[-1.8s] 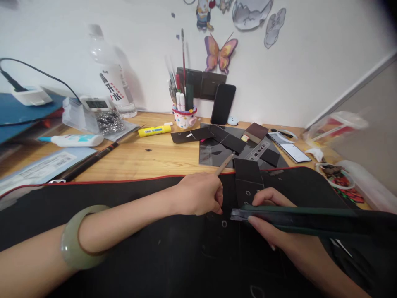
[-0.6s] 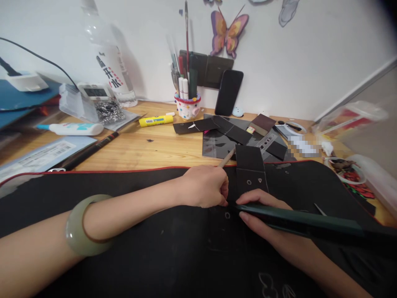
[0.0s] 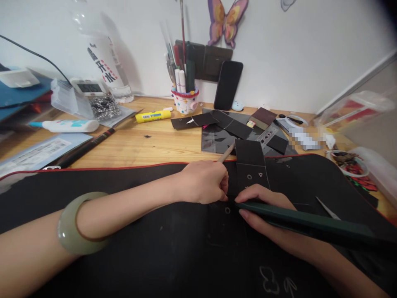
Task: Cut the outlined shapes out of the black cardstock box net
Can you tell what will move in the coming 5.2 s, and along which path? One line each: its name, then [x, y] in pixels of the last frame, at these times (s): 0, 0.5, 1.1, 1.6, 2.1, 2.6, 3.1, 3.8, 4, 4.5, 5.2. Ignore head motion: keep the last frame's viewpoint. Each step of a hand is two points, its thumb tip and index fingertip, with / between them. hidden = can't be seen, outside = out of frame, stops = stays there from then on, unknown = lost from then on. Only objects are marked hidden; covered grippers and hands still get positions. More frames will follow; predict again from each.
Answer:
dark green craft knife: [313, 225] [308, 227] [307, 233] [309, 238] [337, 221] [329, 231] [321, 233] [323, 234] [326, 235] [328, 235] [326, 246]
black cardstock box net: [256, 235] [255, 236] [256, 241] [257, 243] [267, 210] [262, 189] stops
right hand: [246, 208]/[238, 206] [246, 209]/[241, 206] [245, 211]/[242, 205] [247, 214]/[246, 207] [272, 195]/[274, 188] [255, 208]/[254, 203] [254, 211]/[251, 205] [255, 210]/[253, 207] [256, 210]/[253, 207] [258, 211]/[255, 208] [257, 214]/[258, 208]

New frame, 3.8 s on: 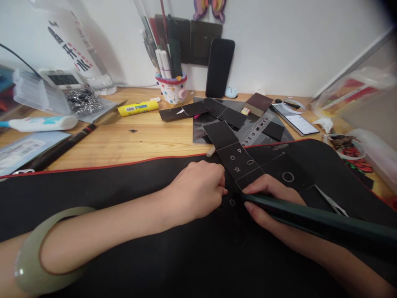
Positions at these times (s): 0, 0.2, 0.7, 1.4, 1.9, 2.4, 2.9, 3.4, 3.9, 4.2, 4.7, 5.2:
dark green craft knife: [319, 222] [322, 223] [325, 223] [323, 234] [340, 227] [345, 217] [350, 217] [340, 204] [339, 203] [334, 191] [334, 196] [331, 197]
black cardstock box net: [254, 176] [255, 177] [255, 177] [255, 178] [249, 172] [252, 171] [252, 172] [233, 172] [233, 168] [234, 167] [234, 168] hidden
left hand: [222, 189]/[220, 193] [223, 189]/[220, 193] [223, 189]/[219, 191] [222, 188]/[219, 192] [227, 195]/[221, 202] [243, 200]/[236, 211] [239, 152]/[234, 145] [217, 155]/[216, 153] [242, 230]/[250, 181] [243, 229]/[252, 182] [243, 227]/[251, 181] unknown

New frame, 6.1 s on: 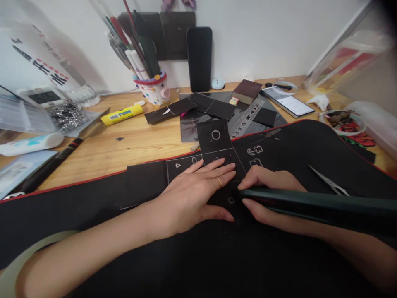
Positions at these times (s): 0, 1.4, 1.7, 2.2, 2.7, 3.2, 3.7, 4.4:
dark green craft knife: [319, 207] [328, 203] [344, 199] [352, 200] [336, 189] [327, 177] [327, 181] [324, 184]
black cardstock box net: hidden [223, 164] [223, 166] [222, 167] [204, 183] [199, 186] [198, 186] hidden

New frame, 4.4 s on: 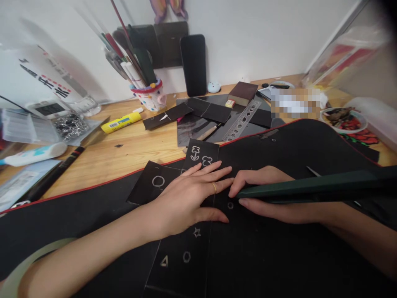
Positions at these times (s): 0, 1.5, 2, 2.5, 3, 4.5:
dark green craft knife: [316, 186] [318, 185] [305, 179] [306, 181] [310, 182] [301, 182]
right hand: [246, 200]/[235, 197] [233, 197]/[228, 193] [232, 201]/[225, 196] [234, 199]/[228, 195] stops

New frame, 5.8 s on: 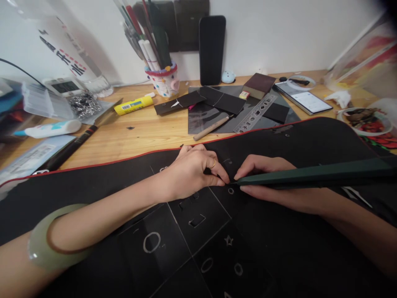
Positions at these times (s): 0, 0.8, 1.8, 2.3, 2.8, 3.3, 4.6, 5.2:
dark green craft knife: [316, 175] [315, 181] [315, 199] [316, 194] [344, 190] [274, 170] [291, 155] [291, 155]
left hand: [226, 183]/[230, 184] [226, 182]/[229, 184] [226, 182]/[230, 185] [226, 183]/[230, 185] [233, 195]/[238, 193] [236, 198]/[234, 192] [233, 212]/[236, 183] [234, 213]/[234, 184]
right hand: [244, 189]/[239, 182] [244, 186]/[241, 182] [245, 187]/[240, 185] [247, 186]/[244, 185] [265, 154]/[262, 145] [295, 140]/[279, 131] [241, 195]/[237, 197] [241, 189]/[239, 196]

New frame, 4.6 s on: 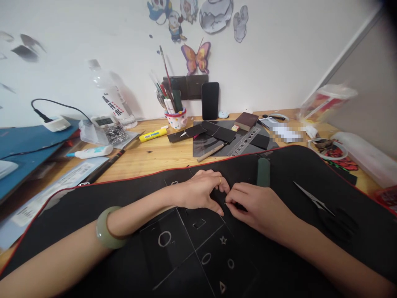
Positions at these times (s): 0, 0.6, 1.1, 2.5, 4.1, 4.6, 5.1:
black cardstock box net: [198, 222] [199, 223] [199, 221] [212, 213] [240, 162] [238, 168] [235, 174]
left hand: [226, 216]/[228, 194] [227, 217]/[227, 195] [227, 219]/[230, 185] [211, 188]/[206, 184] [204, 186]/[208, 193] [198, 191]/[210, 200] [198, 149]/[208, 147]
right hand: [232, 203]/[230, 206] [232, 198]/[231, 205] [278, 154]/[273, 149] [244, 182]/[236, 176] unknown

